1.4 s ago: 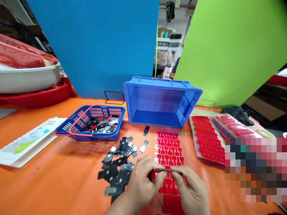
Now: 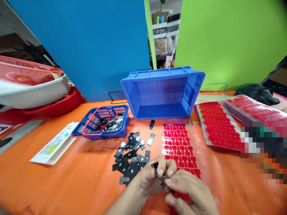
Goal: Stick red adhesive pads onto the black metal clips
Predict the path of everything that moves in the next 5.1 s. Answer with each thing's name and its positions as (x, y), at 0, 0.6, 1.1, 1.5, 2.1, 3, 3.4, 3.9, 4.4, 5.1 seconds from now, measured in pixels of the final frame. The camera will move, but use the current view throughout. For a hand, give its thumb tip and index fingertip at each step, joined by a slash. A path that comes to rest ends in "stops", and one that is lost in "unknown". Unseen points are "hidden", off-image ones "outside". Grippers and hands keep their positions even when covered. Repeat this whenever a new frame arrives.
black metal clip with hinged plate: (158, 176) (166, 172) (168, 166) (172, 160) (170, 159) (168, 158) (168, 158) (167, 158) (165, 156) (166, 155)
black metal clip with red pad: hidden (161, 172) (163, 168) (164, 168) (159, 168) (158, 168) (158, 167) (157, 167) (156, 167) (155, 165)
left hand: (154, 174)/(158, 176) (157, 161)/(163, 169) (161, 154)/(167, 163) (167, 152)/(171, 162) (166, 155)/(170, 158) (164, 153)/(168, 156) (163, 153)/(165, 155) (161, 152)/(165, 155) (160, 150)/(162, 154) (159, 148)/(163, 153)
right hand: (169, 200)/(166, 184) (170, 189)/(169, 177) (171, 180)/(171, 169) (173, 168)/(173, 155) (179, 160)/(178, 156) (178, 156)/(177, 155) (179, 155)/(176, 155) (178, 155)/(175, 155) (178, 153)/(173, 153) (178, 152)/(173, 153)

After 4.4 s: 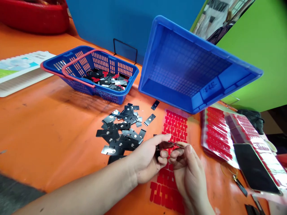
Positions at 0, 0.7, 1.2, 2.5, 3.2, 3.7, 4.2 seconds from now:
black metal clip with hinged plate: (171, 145) (173, 144) (173, 143) (172, 143) (174, 143) (173, 143) (179, 142)
black metal clip with red pad: (157, 153) (158, 151) (158, 150) (158, 152) (159, 150) (159, 150) (157, 136)
left hand: (168, 136)/(170, 142) (168, 135)/(170, 141) (169, 134)/(172, 142) (167, 134)/(171, 142) (169, 133)/(172, 144) (168, 134)/(171, 142) (175, 136)/(173, 141)

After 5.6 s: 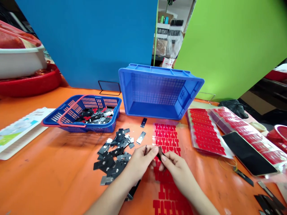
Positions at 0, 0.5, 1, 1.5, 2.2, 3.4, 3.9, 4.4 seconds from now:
black metal clip with hinged plate: (161, 154) (164, 169) (162, 169) (161, 167) (157, 163) (162, 155) (163, 157) (163, 157)
black metal clip with red pad: (146, 150) (150, 155) (148, 154) (147, 152) (145, 151) (144, 159) (143, 165) (143, 166)
left hand: (158, 149)/(159, 153) (160, 156)/(159, 163) (160, 154)/(157, 161) (159, 152)/(155, 159) (152, 151)/(151, 160) (157, 157)/(160, 156) (155, 159)/(161, 157) (154, 159)/(160, 157)
right hand: (163, 156)/(162, 166) (165, 156)/(166, 163) (164, 157)/(165, 165) (164, 156)/(166, 164) (164, 153)/(162, 157) (172, 162)/(170, 159) (173, 161)/(169, 156) (172, 160)/(169, 155)

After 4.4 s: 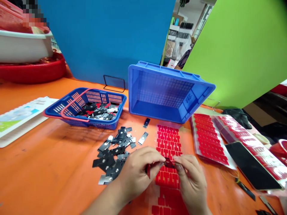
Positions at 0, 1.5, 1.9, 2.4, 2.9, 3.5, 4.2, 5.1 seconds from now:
black metal clip with hinged plate: (169, 162) (171, 160) (172, 156) (174, 157) (174, 157) (169, 155) (166, 158) (167, 154)
black metal clip with red pad: (148, 170) (147, 166) (146, 167) (146, 170) (146, 170) (150, 167) (150, 163) (149, 169)
left hand: (159, 164)/(167, 162) (159, 160)/(166, 152) (156, 159)/(163, 155) (155, 161)/(164, 157) (155, 161)/(163, 157) (156, 159)/(164, 155) stops
right hand: (177, 166)/(174, 160) (175, 160)/(175, 155) (174, 158)/(172, 155) (173, 158)/(172, 154) (173, 157)/(172, 153) (173, 160)/(171, 156) (173, 164)/(171, 158) (173, 158)/(173, 152)

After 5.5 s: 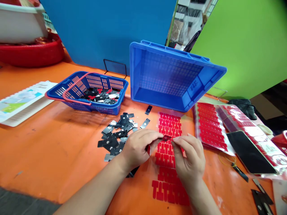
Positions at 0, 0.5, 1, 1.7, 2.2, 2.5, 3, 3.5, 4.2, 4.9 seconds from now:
black metal clip with red pad: (148, 149) (147, 153) (146, 154) (145, 152) (146, 154) (146, 155) (146, 154) (147, 152) (144, 150) (142, 151)
right hand: (175, 144)/(174, 141) (177, 146)/(175, 145) (177, 150)/(174, 148) (178, 152)/(174, 148) (179, 149)/(172, 145) (175, 147)/(172, 144) (175, 149)/(173, 148) (175, 150)/(174, 147) (179, 158)/(174, 145) (185, 172)/(174, 148)

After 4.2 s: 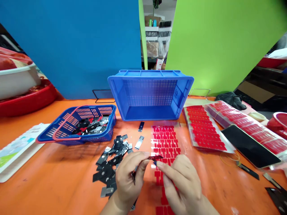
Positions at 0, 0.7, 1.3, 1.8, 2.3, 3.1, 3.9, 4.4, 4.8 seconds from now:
black metal clip with hinged plate: (155, 158) (152, 159) (153, 159) (157, 160) (158, 166) (159, 162) (153, 156) (153, 165) (153, 167)
black metal clip with red pad: (133, 176) (131, 178) (130, 178) (135, 170) (138, 160) (142, 158) (139, 157) (144, 158) (144, 159)
left hand: (145, 163)/(149, 157) (144, 163)/(148, 157) (144, 164)/(147, 158) (148, 161)/(152, 158) (153, 154)/(153, 158) (158, 163)/(157, 150) (151, 152)/(155, 152) (154, 154)/(157, 165) (155, 157)/(158, 168)
right hand: (169, 176)/(159, 164) (172, 193)/(159, 168) (172, 197)/(158, 168) (169, 170)/(161, 158) (163, 155)/(160, 163) (165, 150)/(161, 154) (162, 151)/(158, 153) (159, 178)/(157, 148) (158, 180)/(156, 152)

